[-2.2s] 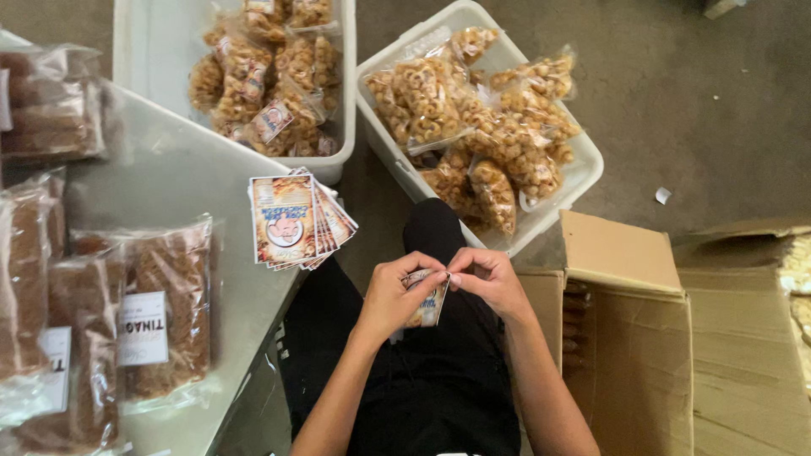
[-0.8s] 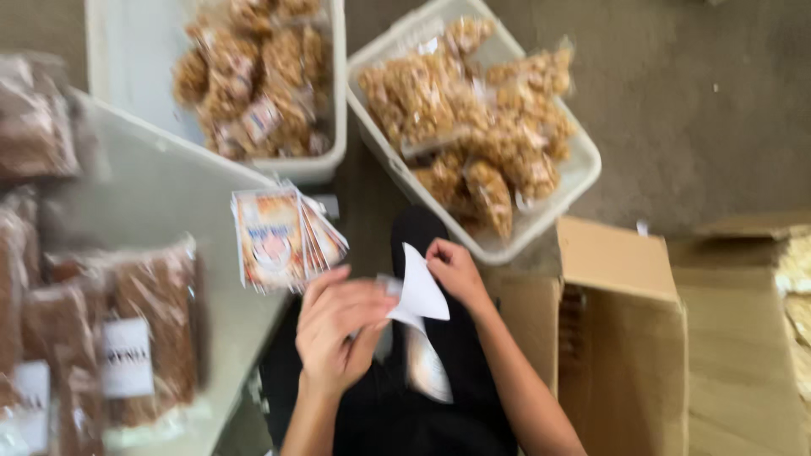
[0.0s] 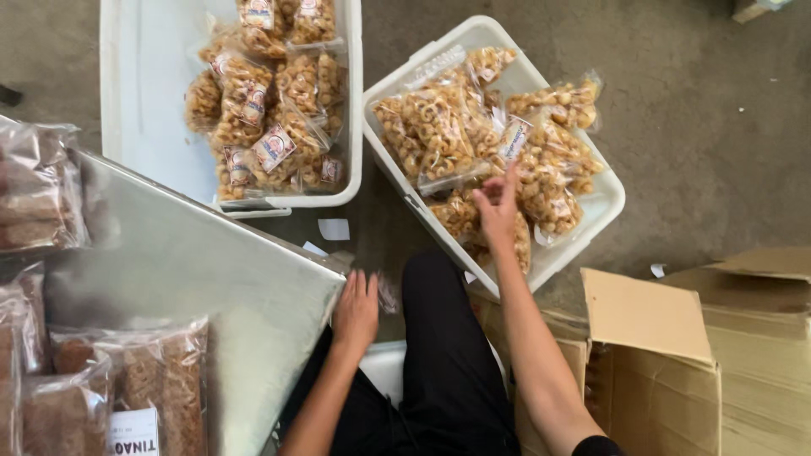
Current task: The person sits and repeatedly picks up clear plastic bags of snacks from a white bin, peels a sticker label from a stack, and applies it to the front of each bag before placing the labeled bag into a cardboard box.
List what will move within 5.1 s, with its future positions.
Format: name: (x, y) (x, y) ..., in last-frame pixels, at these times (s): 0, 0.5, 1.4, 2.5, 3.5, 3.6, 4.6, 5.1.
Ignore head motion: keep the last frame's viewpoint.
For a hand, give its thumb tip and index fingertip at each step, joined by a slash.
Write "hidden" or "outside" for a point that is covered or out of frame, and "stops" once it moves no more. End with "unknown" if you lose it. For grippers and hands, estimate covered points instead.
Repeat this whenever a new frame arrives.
stack of printed sticker labels: (384, 294) (371, 270) (391, 305) (375, 227) (278, 276) (274, 281) (280, 324) (280, 324)
pork chicharon sticker label: (514, 139) (472, 194) (465, 234) (450, 191) (442, 151) (440, 149) (548, 297) (454, 322)
clear bag of pork rinds: (441, 137) (441, 137) (441, 137) (441, 137) (441, 137) (461, 131) (445, 295) (438, 302)
left hand: (374, 292)/(375, 262) (385, 278)/(373, 270) (390, 296)/(373, 282) (380, 227)/(366, 230) (286, 278)/(205, 248) (296, 279)/(201, 243) (450, 310)/(420, 258) (413, 298)/(409, 266)
right hand: (476, 192)/(507, 163) (439, 232)/(459, 210) (436, 266)/(462, 229) (441, 214)/(456, 200) (470, 179)/(456, 153) (471, 176)/(457, 152) (571, 312)/(577, 283) (471, 312)/(471, 315)

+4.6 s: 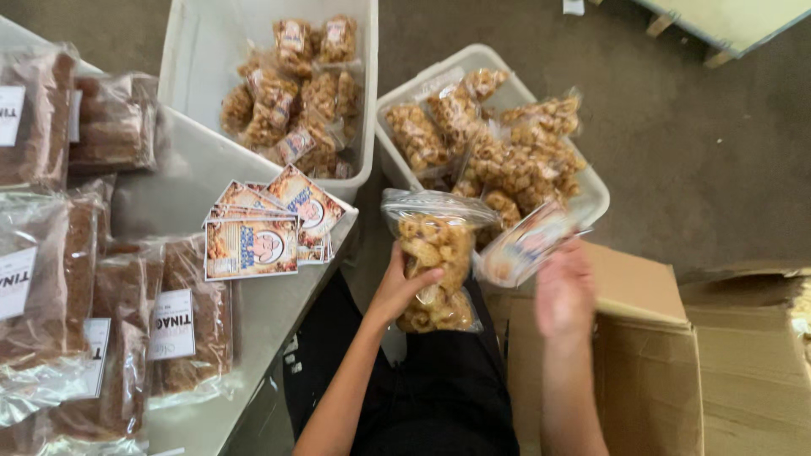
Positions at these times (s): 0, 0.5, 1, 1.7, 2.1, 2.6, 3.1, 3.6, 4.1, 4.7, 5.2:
pork chicharon sticker label: (530, 243) (446, 289) (542, 223) (525, 214) (530, 167) (445, 173) (451, 319) (449, 316) (447, 308) (440, 258) (391, 23)
clear bag of pork rinds: (437, 266) (431, 275) (467, 282) (467, 279) (465, 293) (457, 318) (442, 303) (444, 302) (439, 298) (430, 246) (391, 37)
left hand: (441, 272)/(415, 232) (406, 266)/(405, 247) (415, 262)/(431, 244) (469, 308)/(447, 266) (461, 330)/(438, 266) (463, 313)/(442, 280) (424, 288)/(417, 263) (429, 289)/(424, 261) (425, 276)/(419, 259) (385, 230)/(380, 215) (274, 250)/(259, 209)
right hand: (551, 255)/(556, 228) (461, 277)/(462, 281) (481, 296)/(524, 238) (478, 274)/(513, 236) (485, 256)/(491, 233) (451, 240)/(470, 188) (471, 303)/(473, 312) (469, 302)/(468, 309) (477, 298)/(509, 285) (441, 324)/(471, 272) (427, 75)/(448, 45)

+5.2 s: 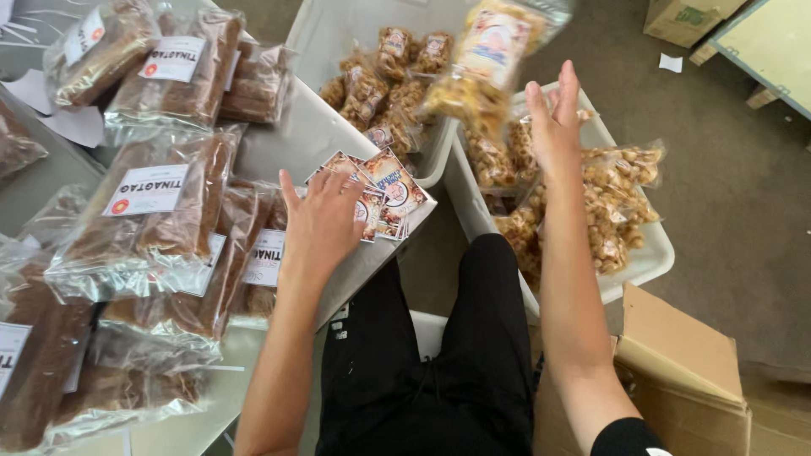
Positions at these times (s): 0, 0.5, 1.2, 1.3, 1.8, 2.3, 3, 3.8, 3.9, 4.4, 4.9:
pork chicharon sticker label: (494, 44) (427, 89) stops
clear bag of pork rinds: (492, 57) (424, 99) stops
pork chicharon sticker label: (397, 185) (388, 172) (407, 246) (420, 268) (492, 308) (494, 315) (493, 317) (606, 177) (574, 189) (654, 251) (521, 311)
clear bag of pork rinds: (564, 250) (564, 250) (564, 250) (564, 250) (564, 250) (564, 250) (564, 250) (566, 243) (565, 244) (536, 258) (508, 279)
left hand: (361, 223)/(359, 183) (394, 230)/(370, 183) (407, 247)/(397, 240) (436, 268)/(429, 242) (506, 290)/(506, 278) (506, 302)/(505, 293) (487, 301)/(496, 294) (504, 271)/(506, 248) (501, 283)/(504, 263) (485, 242)/(512, 251) (490, 282)/(483, 252)
right hand: (534, 94)/(557, 71) (398, 174)/(393, 155) (432, 242)/(431, 237) (446, 254)/(450, 253) (509, 297)/(513, 292) (512, 302)/(518, 298) (488, 291)/(486, 293) (567, 223)/(598, 200) (560, 227)/(580, 197) (602, 316)/(614, 300) (551, 302)/(548, 308)

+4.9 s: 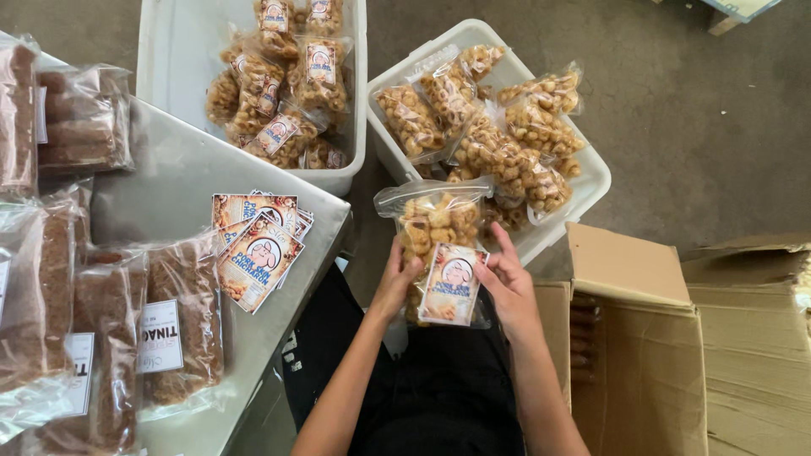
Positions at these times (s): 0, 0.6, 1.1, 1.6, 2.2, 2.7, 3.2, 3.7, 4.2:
pork chicharon sticker label: (451, 284) (439, 279) (438, 257) (460, 242) (276, 116) hidden hidden hidden hidden
clear bag of pork rinds: (440, 250) (437, 257) (430, 248) (457, 218) (325, 135) stops
pork chicharon sticker label: (258, 262) (258, 262) (258, 262) (258, 262) (246, 232) (336, 258) (394, 279) (408, 287) (427, 295)
left hand: (419, 259)/(411, 227) (423, 262)/(418, 234) (412, 247)/(412, 234) (424, 210)/(418, 193) (272, 237)/(237, 218) (334, 241)/(329, 230) (403, 261)/(402, 253) (416, 265)/(416, 254) (419, 277)/(426, 271)
right hand: (480, 265)/(479, 272) (457, 261)/(461, 265) (411, 277)/(434, 223) (475, 271)/(494, 224) (365, 173)/(363, 162) (359, 227)/(361, 217) (421, 268)/(418, 263) (426, 259)/(432, 257) (435, 260)/(433, 261)

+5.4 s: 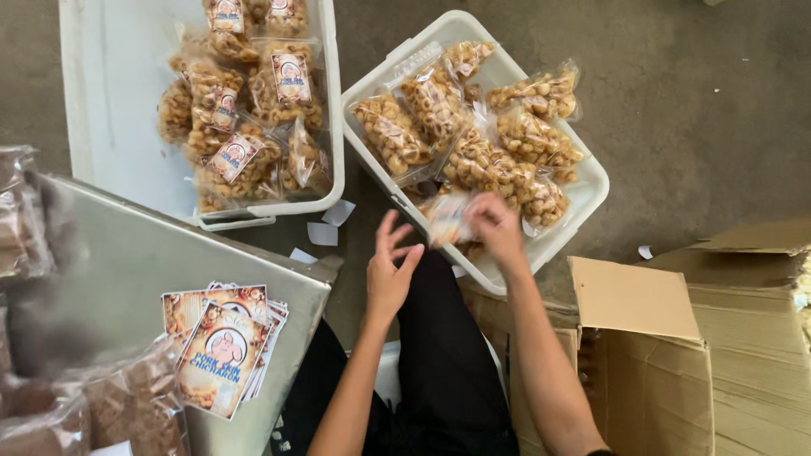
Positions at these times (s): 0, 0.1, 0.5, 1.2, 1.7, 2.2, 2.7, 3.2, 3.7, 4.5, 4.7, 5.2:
pork chicharon sticker label: (450, 219) (493, 140) (486, 144) (502, 206) (544, 227) (445, 301) (422, 297) (430, 293) (428, 287) (503, 217) (407, 53) hidden
clear bag of pork rinds: (483, 168) (483, 168) (471, 169) (414, 260) (451, 293) (419, 281) (412, 280) (409, 281) (408, 276) (484, 215) (422, 48) (166, 76)
pork chicharon sticker label: (221, 358) (221, 358) (221, 358) (221, 358) (221, 358) (221, 358) (221, 358) (221, 358) (221, 358) (221, 358) (207, 318) (202, 336)
left hand: (415, 248)/(400, 224) (407, 246)/(382, 220) (392, 259)/(392, 246) (410, 287)/(391, 235) (420, 322)/(400, 253) (388, 287)/(384, 261) (380, 287)/(381, 264) (390, 286)/(378, 267) (386, 279)/(375, 260) (264, 314)/(214, 296) (235, 310)/(184, 292) (208, 305)/(180, 307)
right hand: (468, 218)/(472, 217) (506, 170)/(514, 161) (473, 206)/(507, 149) (458, 311)/(498, 231) (469, 294)/(523, 237) (476, 312)/(472, 316) (442, 309)/(441, 311) (416, 341)/(445, 289) (389, 382)/(412, 313) (518, 226)/(499, 205) (456, 123)/(457, 105) (393, 247)/(390, 234)

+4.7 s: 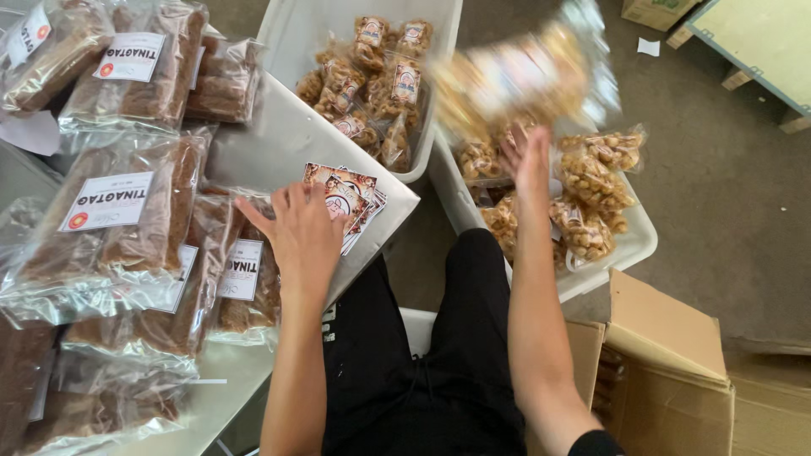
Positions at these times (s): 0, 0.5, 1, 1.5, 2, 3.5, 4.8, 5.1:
clear bag of pork rinds: (522, 76) (336, 59) stops
pork chicharon sticker label: (335, 210) (341, 208) (454, 272) (477, 289) (474, 306) (578, 174) (707, 165) (784, 195)
clear bag of pork rinds: (596, 181) (596, 181) (596, 181) (596, 181) (596, 181) (596, 181) (534, 265) (535, 271)
left hand: (344, 221)/(317, 194) (339, 200)/(324, 193) (453, 261)/(455, 239) (488, 278)/(485, 266) (484, 284)/(482, 275) (491, 252)/(489, 218) (530, 310)/(515, 237) (510, 324)/(508, 243)
right hand: (544, 127)/(544, 119) (474, 207)/(472, 198) (476, 249)/(479, 244) (496, 285)/(494, 278) (491, 283)/(497, 278) (593, 191)/(600, 190) (632, 220)/(684, 196) (628, 226)/(711, 212)

